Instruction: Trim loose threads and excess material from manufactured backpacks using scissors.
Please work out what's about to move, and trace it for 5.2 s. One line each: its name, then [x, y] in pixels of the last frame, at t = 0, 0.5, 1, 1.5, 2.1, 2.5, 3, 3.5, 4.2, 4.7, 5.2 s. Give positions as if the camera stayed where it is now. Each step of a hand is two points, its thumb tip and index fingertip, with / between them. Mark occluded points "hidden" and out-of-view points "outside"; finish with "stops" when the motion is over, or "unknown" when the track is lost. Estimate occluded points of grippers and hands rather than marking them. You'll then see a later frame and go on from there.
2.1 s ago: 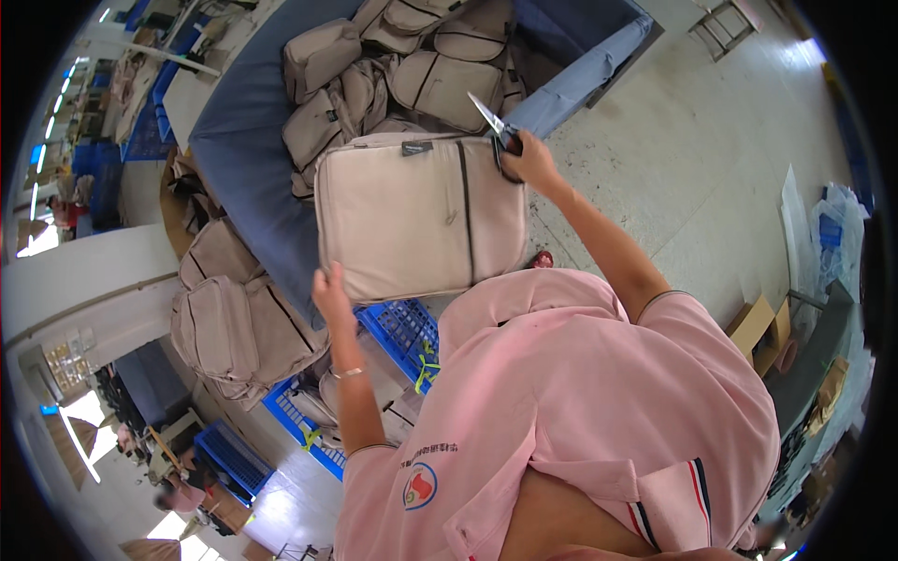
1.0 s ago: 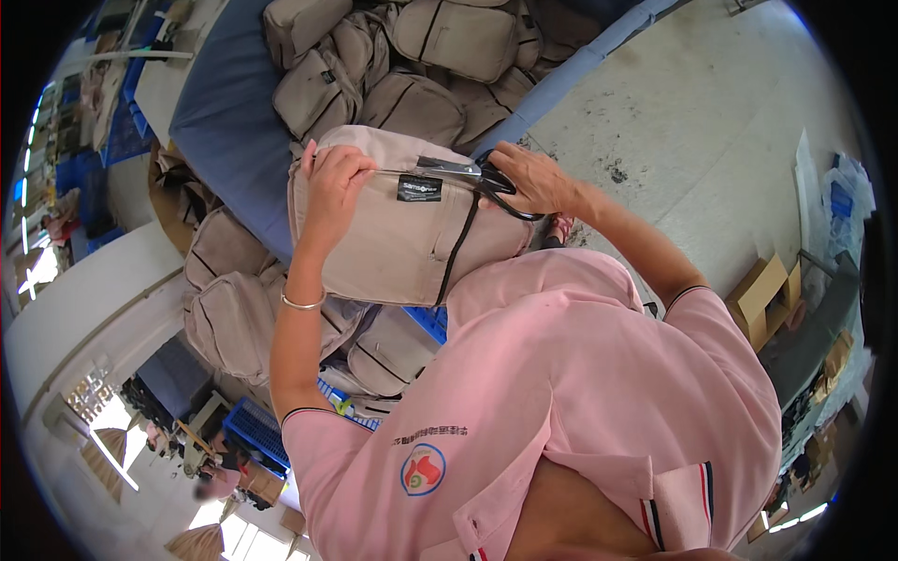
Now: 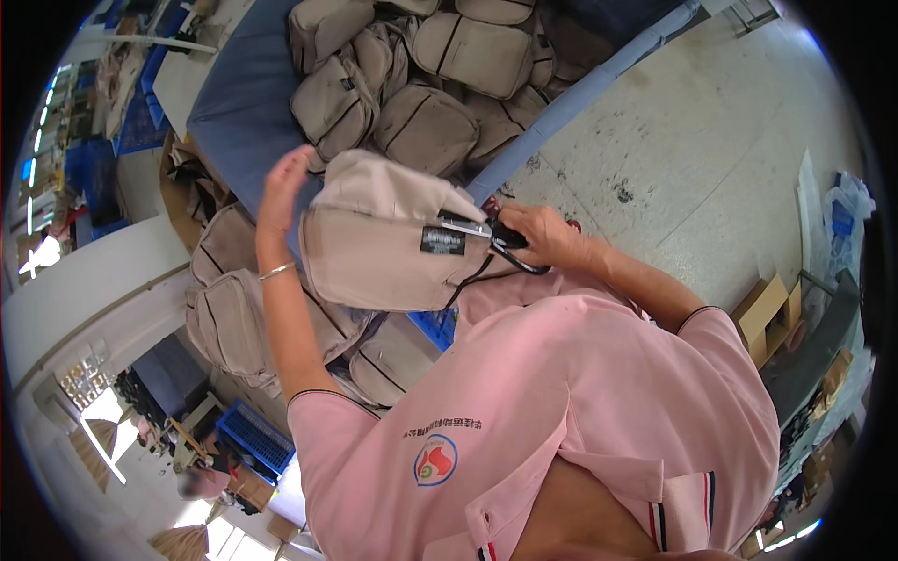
black-handled scissors: [487, 231] [515, 218] [636, 156] [578, 128] [606, 169] [594, 166] [593, 175] [589, 169] [584, 163] [581, 161] [595, 158]
beige backpack panel: [393, 238] [386, 253] [488, 172] [495, 171] [505, 181] [504, 182] [501, 182] [502, 183] [499, 187] [500, 189] [495, 180]
left hand: [298, 156]/[314, 154] [271, 241]/[283, 227] [544, 228]/[536, 232] [587, 225]/[579, 226] [555, 111]/[555, 108] [558, 112]/[554, 108] [552, 110]/[553, 109] [550, 113]/[552, 113] [548, 111]/[556, 104] [547, 112]/[554, 101] [434, 239]/[427, 234]
right hand: [501, 250]/[513, 231] [528, 238]/[540, 213] [617, 163]/[618, 176] [572, 143]/[586, 138] [594, 185]/[615, 184] [582, 188]/[610, 182] [579, 194]/[604, 196] [579, 187]/[604, 191] [571, 183]/[600, 184] [570, 181]/[598, 188] [580, 168]/[599, 184]

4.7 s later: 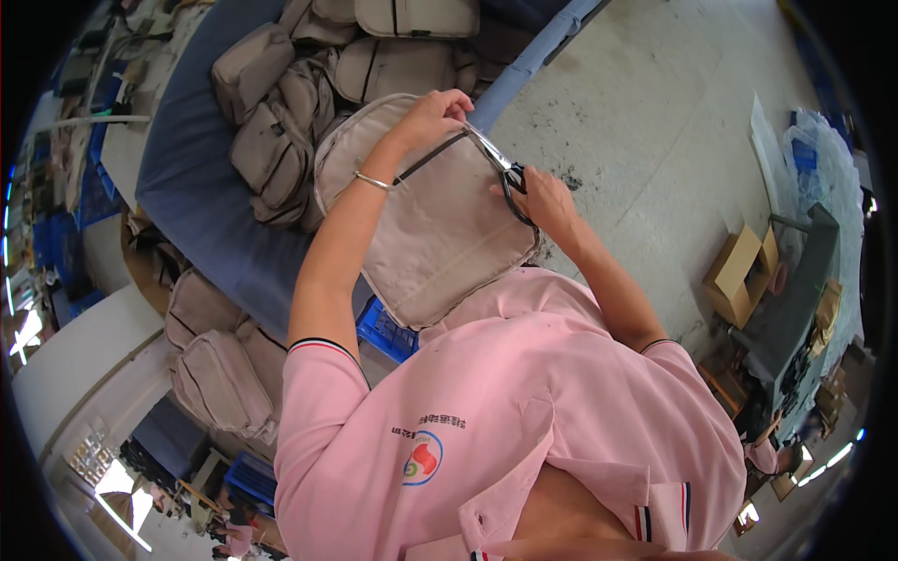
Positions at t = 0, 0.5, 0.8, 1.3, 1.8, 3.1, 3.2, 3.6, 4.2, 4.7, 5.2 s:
black-handled scissors: [505, 167] [520, 160] [517, 173] [499, 161] [407, 200] [428, 165] [429, 187] [378, 265] [392, 221] [428, 147] [508, 4]
beige backpack panel: [431, 210] [425, 199] [415, 191] [372, 249] [372, 248] [433, 362] [437, 371] [415, 436] [417, 423] stops
left hand: [462, 125]/[467, 112] [371, 275]/[365, 271] [372, 279]/[374, 278] [298, 316]/[289, 309] [311, 258]/[308, 251] [439, 444]/[438, 444] [452, 445]/[450, 444] [446, 495]/[446, 490] [450, 476]/[450, 475] outside unknown
right hand: [497, 189]/[528, 189] [505, 174]/[530, 185] [504, 180]/[518, 193] [503, 186]/[514, 168] [427, 218]/[424, 179] [428, 185]/[439, 179] [427, 199]/[438, 195] [392, 267]/[393, 264] [403, 230]/[408, 215] [434, 174]/[456, 155] [500, 21]/[525, 15]

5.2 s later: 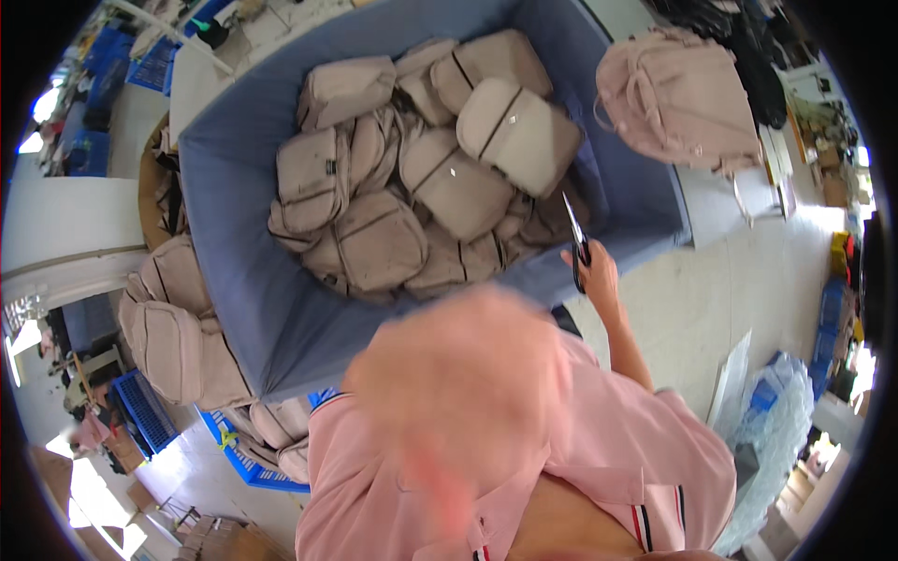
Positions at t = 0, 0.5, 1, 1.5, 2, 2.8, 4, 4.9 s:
black-handled scissors: [578, 238] [605, 236] [608, 236] [634, 204] [540, 255] [518, 345] [485, 349] [478, 347]
beige backpack panel: [518, 135] [518, 135] [527, 133] [538, 128] [401, 331] [403, 385] stops
left hand: [507, 458]/[497, 438] [481, 176]/[475, 187] [493, 148]/[492, 152] [533, 131]/[531, 135] [327, 367]/[326, 334] [370, 410]/[378, 394] [381, 406]/[380, 394] [382, 408]/[382, 396]
right hand: [560, 253]/[584, 257] [599, 248]/[616, 242] [600, 249]/[617, 243] [623, 201]/[617, 209] [527, 266]/[527, 261] [495, 367]/[515, 359] [478, 373]/[505, 353] [474, 368]/[503, 351]

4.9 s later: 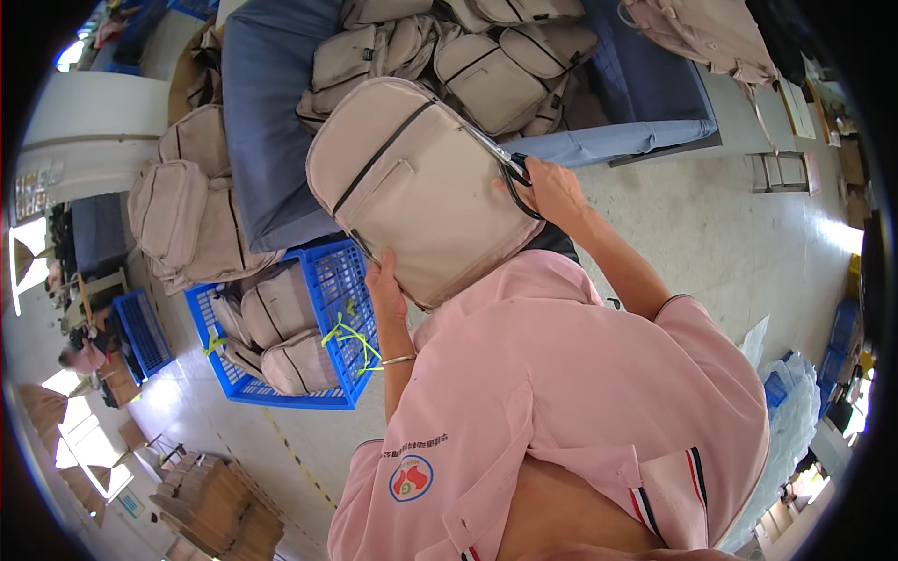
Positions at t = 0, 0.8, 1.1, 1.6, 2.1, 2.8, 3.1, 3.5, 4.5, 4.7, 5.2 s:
black-handled scissors: [507, 164] [545, 205] [539, 200] [498, 154] [406, 67] [583, 168] [530, 161] [505, 160] [471, 152] [458, 137] [567, 133]
beige backpack panel: [421, 194] [425, 192] [423, 193] [422, 190] [418, 187] [423, 194] [443, 188] [444, 187] [430, 195] [364, 178] [441, 174]
left hand: [387, 250]/[389, 242] [385, 249]/[385, 240] [379, 253]/[382, 242] [400, 284]/[406, 274] [409, 293]/[413, 286] [359, 123]/[362, 116] [394, 114]/[400, 109] [392, 118]/[398, 113] [349, 144]/[360, 145] [261, 156]/[262, 157] [517, 227]/[509, 226]
right hand: [500, 185]/[533, 178] [536, 228]/[566, 214] [532, 224]/[560, 218] [490, 177]/[522, 166] [413, 93]/[433, 81] [569, 188]/[582, 186] [531, 182]/[550, 161] [504, 181]/[522, 157] [482, 168]/[490, 153] [464, 156]/[474, 131] [550, 150]/[555, 153]

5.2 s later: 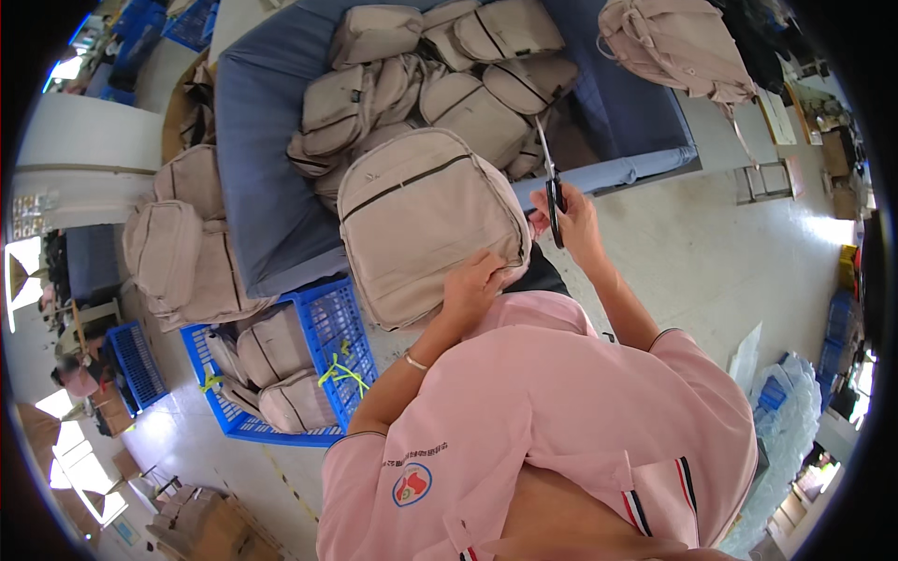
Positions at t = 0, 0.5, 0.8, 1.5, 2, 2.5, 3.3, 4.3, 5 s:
black-handled scissors: [551, 178] [531, 228] [522, 213] [493, 164] [519, 144] [542, 221] [524, 201] [563, 212] [500, 175]
beige backpack panel: [432, 224] [438, 219] [434, 221] [431, 223] [438, 222] [443, 225] [441, 226] [411, 245] [442, 232]
left hand: [505, 273]/[497, 272] [520, 287]/[513, 282] [521, 288]/[514, 282] [523, 287]/[517, 280] [383, 270]/[378, 269] [380, 275]/[389, 273] [401, 299]/[405, 295] [330, 202]/[330, 191] [380, 175]/[380, 166]
right hand: [535, 196]/[540, 198] [527, 254]/[553, 241] [516, 237]/[546, 227] [494, 188]/[518, 183] [511, 169]/[521, 171] [528, 241]/[562, 228] [515, 220]/[546, 225] [540, 233]/[546, 237] [512, 195]/[522, 170]

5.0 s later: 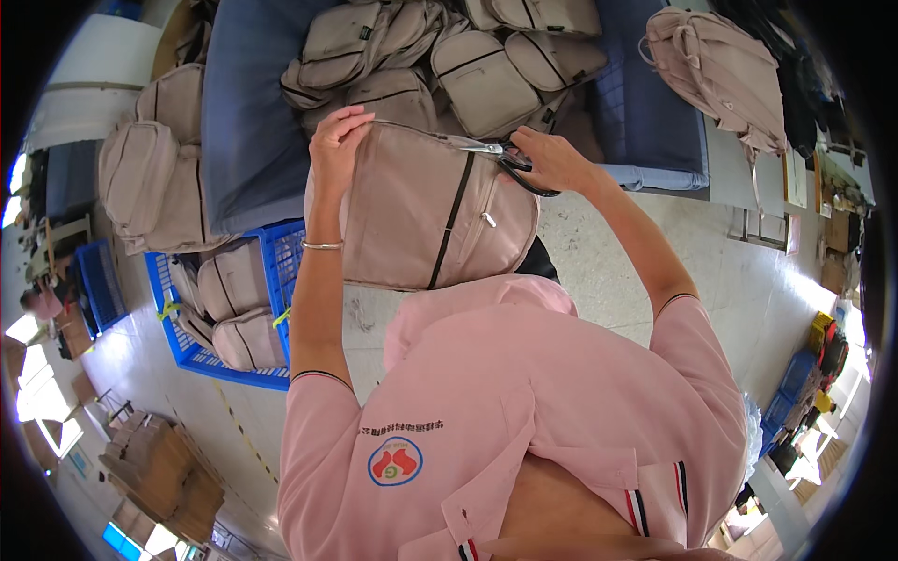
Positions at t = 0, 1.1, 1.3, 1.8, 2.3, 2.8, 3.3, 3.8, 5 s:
black-handled scissors: [498, 150] [484, 150] [482, 150] [471, 148] [492, 143] [448, 108] [496, 152] [600, 155] [609, 162]
beige backpack panel: [421, 206] [413, 203] [409, 202] [403, 203] [389, 206] [300, 257] [188, 313] [213, 272] hidden
left hand: [366, 126]/[369, 115] [369, 128]/[371, 116] [370, 129]/[373, 117] [370, 128]/[369, 115] [357, 250]/[357, 251] [327, 264]/[334, 260] [192, 368]/[202, 368] [265, 215]/[258, 213] outside
right hand: [506, 175]/[522, 150] [493, 174]/[514, 156] [485, 176]/[511, 154] [472, 176]/[505, 157] [476, 162]/[508, 154] [441, 131]/[461, 137] [470, 155]/[482, 161] [577, 167]/[597, 182] [606, 171]/[619, 163]

